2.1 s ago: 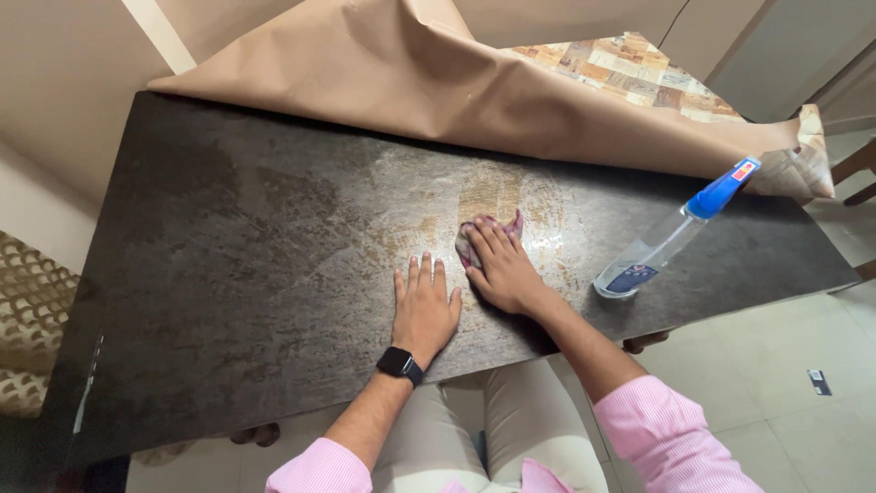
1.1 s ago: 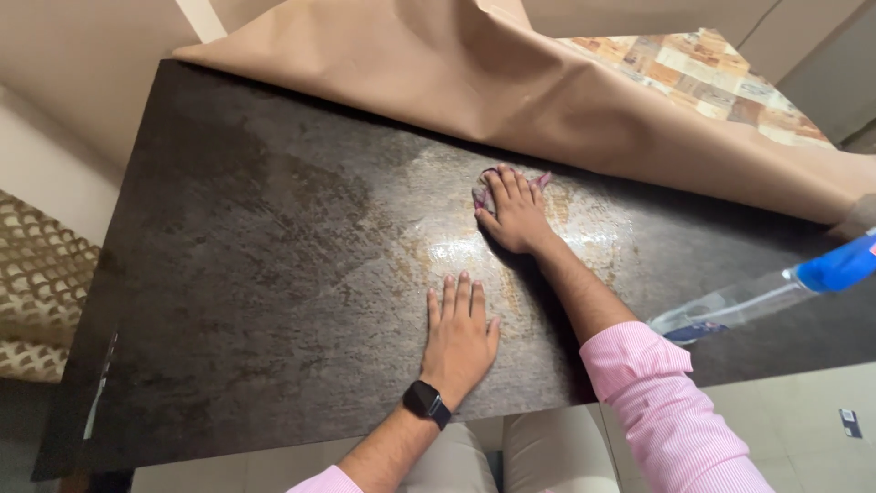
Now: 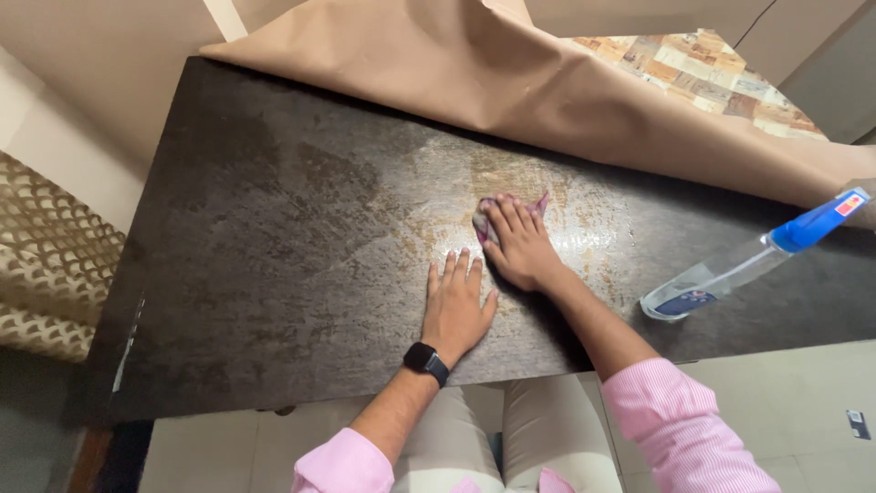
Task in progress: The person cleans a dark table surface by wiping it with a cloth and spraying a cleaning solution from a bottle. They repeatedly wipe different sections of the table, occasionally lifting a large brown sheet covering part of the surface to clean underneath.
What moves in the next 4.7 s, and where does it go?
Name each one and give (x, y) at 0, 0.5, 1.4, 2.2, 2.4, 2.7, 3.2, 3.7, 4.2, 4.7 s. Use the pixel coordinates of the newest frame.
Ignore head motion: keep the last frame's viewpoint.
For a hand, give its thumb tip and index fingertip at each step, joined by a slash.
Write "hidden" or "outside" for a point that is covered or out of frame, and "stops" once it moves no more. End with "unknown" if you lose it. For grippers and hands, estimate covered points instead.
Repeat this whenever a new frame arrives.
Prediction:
small purple and grey cloth: (504, 218) (510, 255) (451, 152) (451, 155) (457, 181) (457, 219) (439, 190) (417, 138) (408, 132) (422, 162)
left hand: (494, 294)/(476, 259) (448, 274)/(418, 226) (441, 272)/(415, 234) (442, 268)/(417, 233) (440, 269)/(416, 232) (440, 268)/(414, 231) (442, 269)/(416, 232) (443, 267)/(417, 228) (440, 267)/(419, 232) (440, 260)/(417, 226)
right hand: (487, 244)/(492, 203) (495, 289)/(493, 244) (435, 175)/(437, 140) (437, 181)/(436, 143) (443, 206)/(441, 167) (451, 244)/(441, 207) (431, 208)/(424, 173) (407, 161)/(403, 128) (401, 149)/(398, 117) (417, 186)/(408, 151)

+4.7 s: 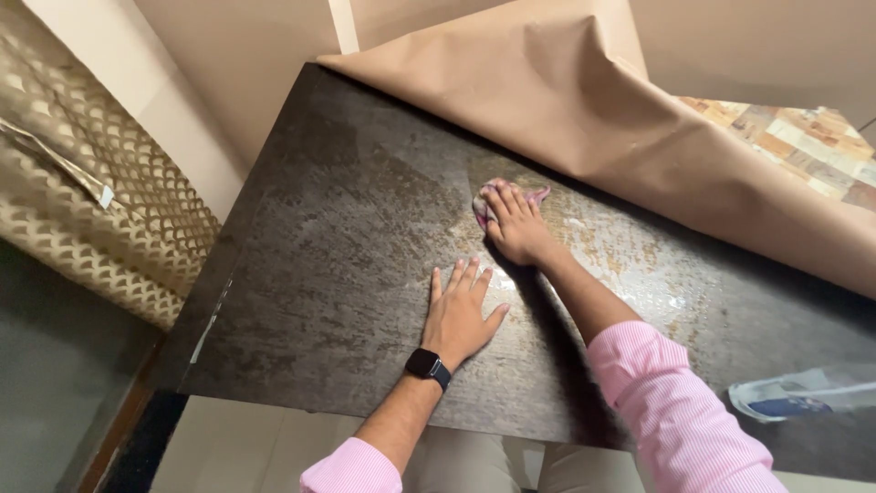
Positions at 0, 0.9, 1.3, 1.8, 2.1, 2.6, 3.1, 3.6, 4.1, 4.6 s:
small purple and grey cloth: (501, 203) (513, 246) (488, 211) (461, 170) (458, 169) (483, 208) (530, 243) (523, 234) (479, 190) (451, 154)
left hand: (506, 306)/(488, 266) (503, 303)/(483, 266) (505, 308)/(484, 269) (506, 310)/(484, 268) (504, 311)/(481, 271) (484, 296)/(477, 266) (482, 295)/(468, 261) (446, 296)/(428, 255) (450, 300)/(431, 257) (455, 295)/(435, 253)
right hand: (491, 225)/(488, 190) (500, 268)/(497, 231) (474, 230)/(474, 196) (446, 186)/(447, 155) (444, 186)/(445, 157) (466, 230)/(466, 196) (513, 265)/(516, 228) (503, 251)/(505, 216) (465, 207)/(464, 176) (438, 171)/(438, 143)

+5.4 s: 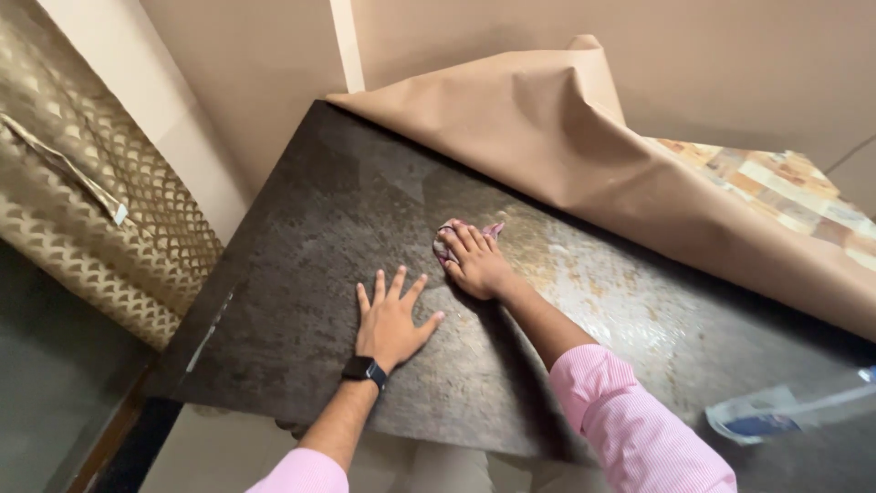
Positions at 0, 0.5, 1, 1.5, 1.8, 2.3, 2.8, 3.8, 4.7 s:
small purple and grey cloth: (461, 242) (475, 274) (469, 267) (452, 242) (445, 230) (430, 203) (419, 185) (417, 175) (450, 240)
right hand: (448, 263)/(445, 230) (462, 300)/(458, 264) (455, 288)/(452, 253) (440, 263)/(436, 231) (431, 248)/(428, 218) (417, 222)/(414, 194) (404, 201)/(405, 174) (400, 194)/(403, 167) (433, 261)/(433, 227)

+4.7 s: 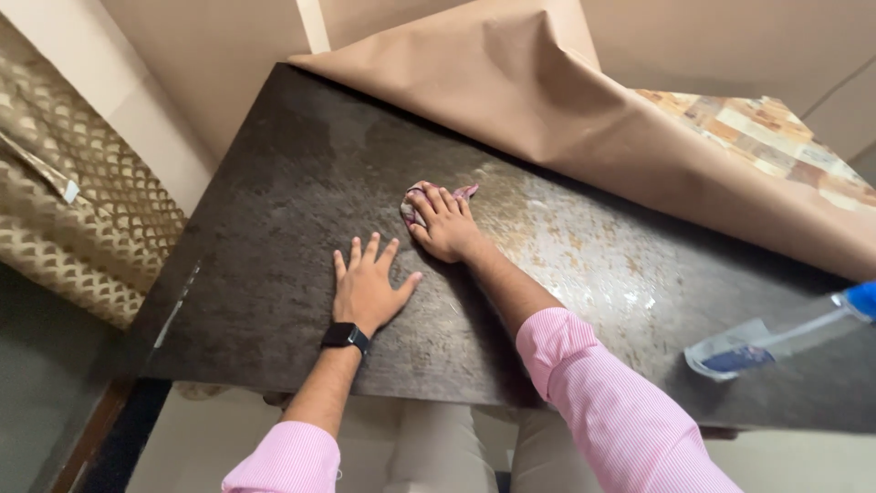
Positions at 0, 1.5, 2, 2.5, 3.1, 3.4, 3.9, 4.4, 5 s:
small purple and grey cloth: (430, 207) (563, 351) (579, 301) (595, 307) (605, 343) (602, 288) (590, 262) (599, 344) (587, 335)
left hand: (418, 276)/(394, 238) (485, 267)/(458, 232) stops
right hand: (413, 229)/(412, 193) (541, 377)/(549, 329) (556, 315)/(571, 273) (569, 331)/(587, 284) (580, 362)/(592, 319) (577, 300)/(589, 263) (565, 276)/(573, 237) (588, 375)/(591, 324) (564, 351)/(577, 299)

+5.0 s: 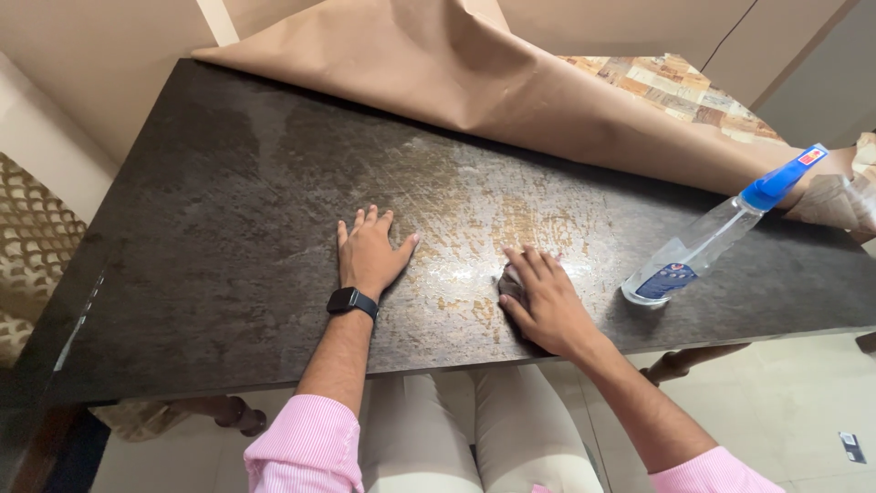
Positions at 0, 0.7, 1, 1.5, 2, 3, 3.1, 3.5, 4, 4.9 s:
small purple and grey cloth: (520, 281) (486, 212) (483, 210) (491, 263) (471, 313) (465, 290) (496, 298) (540, 310) (556, 250) (576, 281)
right hand: (501, 300)/(507, 250) (466, 224)/(474, 202) (464, 221)/(467, 196) (483, 286)/(480, 244) (456, 350)/(451, 302) (449, 319)/(450, 276) (480, 325)/(482, 282) (527, 334)/(529, 291) (538, 263)/(544, 229) (557, 296)/(567, 261)

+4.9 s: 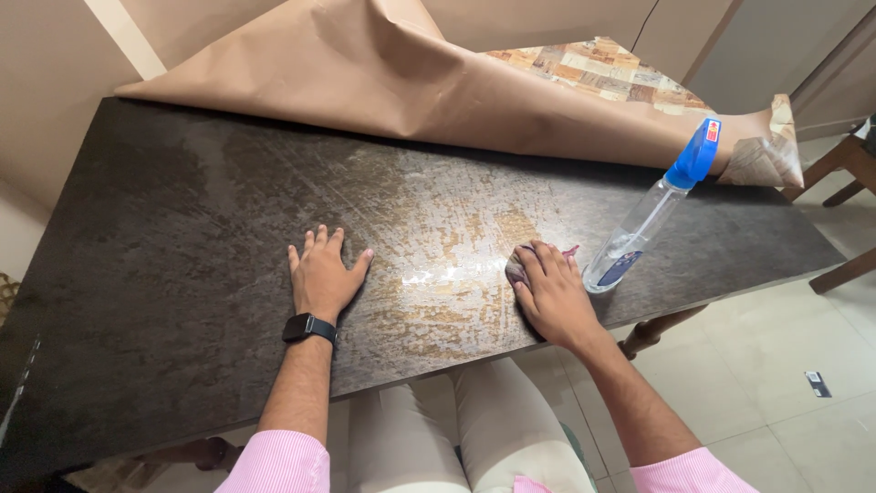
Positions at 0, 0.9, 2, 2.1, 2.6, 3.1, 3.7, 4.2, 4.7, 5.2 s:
small purple and grey cloth: (534, 267) (529, 189) (517, 250) (517, 247) (519, 205) (506, 172) (499, 181) (493, 250) (490, 249) (492, 182)
right hand: (517, 285)/(522, 249) (500, 202)/(511, 175) (505, 272)/(504, 235) (505, 270)/(503, 235) (498, 215)/(509, 189) (485, 180)/(498, 158) (483, 194)/(490, 170) (491, 269)/(482, 233) (490, 261)/(479, 234) (486, 187)/(486, 168)

